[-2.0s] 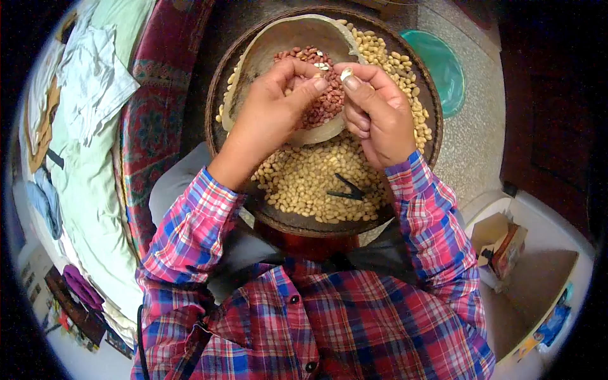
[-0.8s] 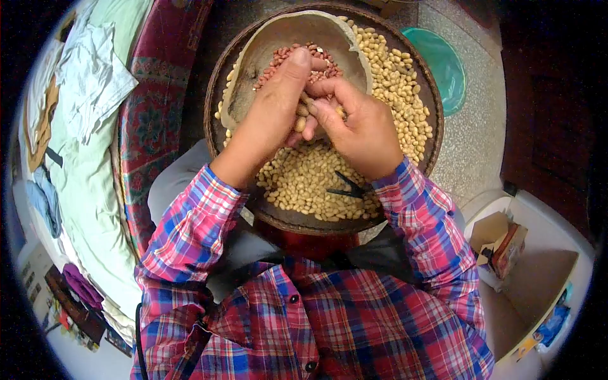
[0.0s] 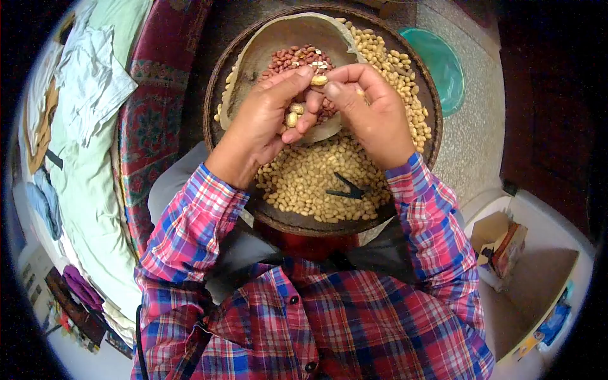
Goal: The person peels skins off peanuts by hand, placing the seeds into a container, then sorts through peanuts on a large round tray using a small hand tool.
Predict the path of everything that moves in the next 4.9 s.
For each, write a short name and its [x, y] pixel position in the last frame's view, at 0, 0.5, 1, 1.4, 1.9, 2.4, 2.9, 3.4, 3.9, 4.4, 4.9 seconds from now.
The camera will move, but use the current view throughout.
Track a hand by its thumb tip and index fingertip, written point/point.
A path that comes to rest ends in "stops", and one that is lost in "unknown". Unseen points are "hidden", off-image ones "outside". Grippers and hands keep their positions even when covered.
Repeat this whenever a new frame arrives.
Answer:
handful of unshelled peanuts: [295, 115] hidden hidden hidden hidden hidden hidden hidden [303, 121] [320, 147] hidden
handful of empty peanut shells: [360, 92] [367, 91] hidden hidden hidden [363, 113] [365, 113] [356, 128] hidden hidden hidden
peanut pod: [319, 81] [334, 79] [335, 83] [332, 81] [328, 85] [343, 85] [345, 86] hidden hidden hidden hidden
left hand: [308, 68]/[322, 81] [333, 85]/[333, 97] [333, 88]/[336, 106] [326, 84]/[334, 103] [324, 83]/[333, 98] [314, 72]/[324, 79] [325, 71]/[320, 80] [352, 94]/[360, 91] [294, 58]/[330, 88] [327, 88]/[342, 126] [324, 87]/[332, 102]
right hand: [334, 85]/[331, 84] [341, 80]/[333, 81] [343, 86]/[332, 82] [342, 86]/[329, 82] [338, 86]/[336, 87] [358, 79]/[350, 78] [359, 82]/[352, 81] [358, 88]/[342, 93] [326, 98]/[308, 98] [332, 127]/[335, 119] [335, 110]/[335, 106]

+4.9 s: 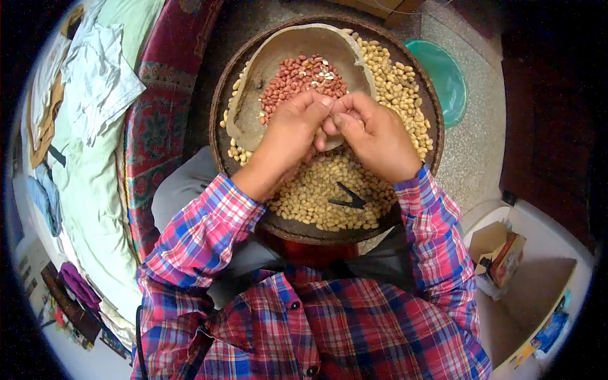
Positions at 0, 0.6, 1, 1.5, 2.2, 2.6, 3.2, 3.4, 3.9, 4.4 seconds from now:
left hand: [329, 97]/[335, 113] [321, 72]/[320, 66] [316, 66]/[308, 57] [320, 98]/[321, 102] [275, 94]/[275, 101] [275, 107]/[269, 105] [284, 112]/[278, 104] [282, 105]/[275, 98] [310, 109]/[309, 102] [307, 81]/[325, 95]
right hand: [339, 121]/[339, 117] [326, 142]/[327, 140] [326, 133]/[326, 133] [360, 97]/[340, 107] [349, 97]/[331, 111] [350, 98]/[332, 110] unknown

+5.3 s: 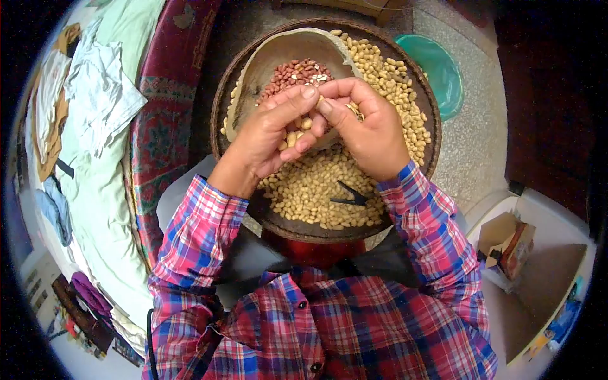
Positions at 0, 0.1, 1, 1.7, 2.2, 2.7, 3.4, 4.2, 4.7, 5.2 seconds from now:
handful of unshelled peanuts: [295, 133] [296, 132] hidden hidden hidden hidden hidden hidden [288, 123] [299, 105]
handful of empty peanut shells: [354, 110] [354, 110] [344, 116] [342, 120] hidden hidden [351, 126] [341, 132] hidden hidden
peanut pod: [320, 99] [319, 99] [320, 103] [321, 109] [326, 112] [327, 111] [335, 102] hidden hidden hidden
peanut pod: hidden hidden hidden hidden hidden hidden hidden hidden [301, 100] [317, 98]
left hand: [311, 88]/[329, 97] [311, 89]/[333, 97] [314, 91]/[322, 108] [317, 100]/[314, 119] [323, 111]/[301, 124] [321, 107]/[301, 113] [332, 107]/[318, 125] [322, 102]/[325, 117] [301, 91]/[315, 92] [323, 106]/[318, 89]
right hand: [324, 104]/[317, 99] [325, 104]/[319, 97] [319, 110]/[326, 101] [321, 115]/[326, 104] [322, 120]/[331, 108] [331, 114]/[341, 106] [345, 92]/[328, 98] [336, 94]/[325, 111] [332, 94]/[318, 102] [334, 95]/[324, 99]

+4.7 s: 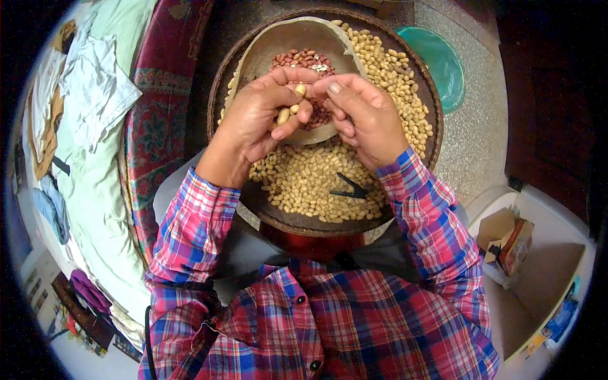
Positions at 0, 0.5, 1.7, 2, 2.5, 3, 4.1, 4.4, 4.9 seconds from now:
handful of unshelled peanuts: [287, 114] [299, 95] [290, 130] [296, 134] [292, 135] hidden hidden hidden [284, 117]
handful of empty peanut shells: hidden hidden [358, 100] [354, 106] [353, 100] [347, 107] [357, 115] [354, 121] [356, 114]
peanut pod: [300, 90] [317, 88] [324, 91] [324, 98] [320, 97] hidden [313, 82] [341, 111] hidden
left hand: [301, 81]/[315, 82] [324, 96]/[318, 79] [318, 88]/[323, 106] [320, 91]/[329, 108] [316, 84]/[336, 97] [328, 91]/[334, 113] [318, 92]/[314, 76] [340, 115]/[347, 90] [294, 81]/[313, 76]
right hand: [333, 84]/[318, 92] [335, 85]/[325, 90] [328, 96]/[324, 90] [326, 102]/[332, 98] [326, 100]/[325, 94] [328, 100]/[333, 96] [347, 92]/[336, 84] [353, 86]/[334, 84] [354, 76]/[337, 93]

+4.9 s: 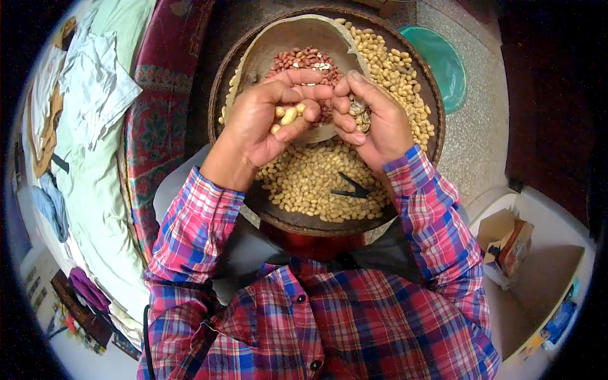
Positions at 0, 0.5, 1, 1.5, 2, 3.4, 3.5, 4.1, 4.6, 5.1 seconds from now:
handful of unshelled peanuts: [287, 116] [287, 122] [289, 119] [292, 116] hidden hidden hidden hidden [319, 136] [311, 131]
handful of empty peanut shells: [360, 114] [357, 118] [356, 118] [354, 118] hidden hidden hidden [358, 104] [352, 101] [354, 117]
peanut pod: hidden hidden [313, 81] [323, 87] [329, 88] [333, 95] [333, 94] hidden hidden [330, 90]
left hand: [298, 79]/[316, 75] [305, 69]/[323, 89] [304, 78]/[327, 80] [314, 83]/[327, 78] [322, 89]/[323, 91] [328, 92]/[335, 108] [328, 91]/[333, 108] [332, 95]/[331, 111] [331, 89]/[341, 106] [315, 77]/[335, 104]

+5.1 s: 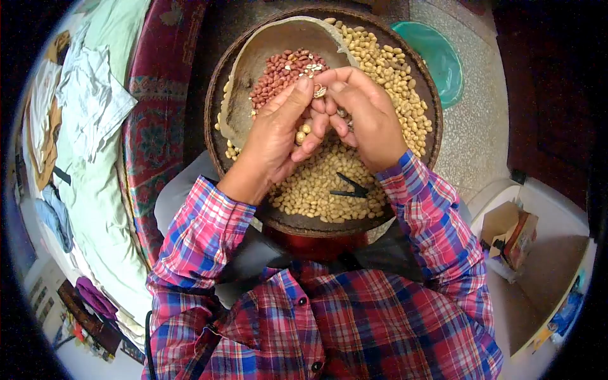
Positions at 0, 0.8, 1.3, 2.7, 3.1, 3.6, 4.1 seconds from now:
handful of empty peanut shells: [345, 117] [348, 96] [346, 100] [355, 95] [357, 112] [349, 116] hidden
peanut pod: [319, 91] [318, 91] hidden [316, 80] [323, 81] [328, 88] [321, 84]
left hand: [303, 79]/[325, 105] [309, 79]/[325, 108] [317, 90]/[330, 104] [313, 76]/[317, 81] [317, 83]/[321, 88] [323, 91]/[320, 91] [310, 78]/[312, 90]
right hand: [332, 91]/[324, 89] [322, 95]/[318, 91] [320, 96]/[322, 96] [336, 84]/[331, 79] [347, 84]/[337, 81] [339, 83]/[329, 85] [328, 88]/[325, 85]

